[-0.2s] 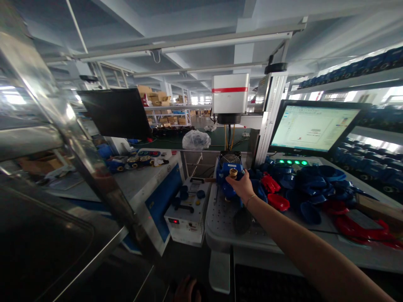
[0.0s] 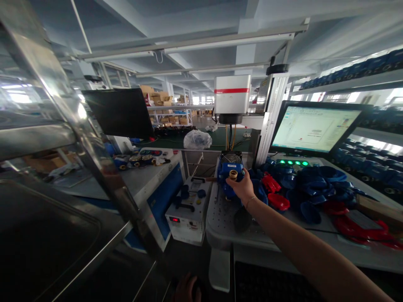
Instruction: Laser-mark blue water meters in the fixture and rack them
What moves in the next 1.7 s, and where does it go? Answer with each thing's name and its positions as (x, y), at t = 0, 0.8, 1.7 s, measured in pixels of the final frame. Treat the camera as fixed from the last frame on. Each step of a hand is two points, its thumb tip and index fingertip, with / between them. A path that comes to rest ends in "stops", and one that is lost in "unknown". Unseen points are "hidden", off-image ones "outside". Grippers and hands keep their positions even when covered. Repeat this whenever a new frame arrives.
blue water meter with brass fittings: (232, 178) (233, 227) hidden
right hand: (226, 179)/(242, 168) (234, 263)/(248, 201) unknown

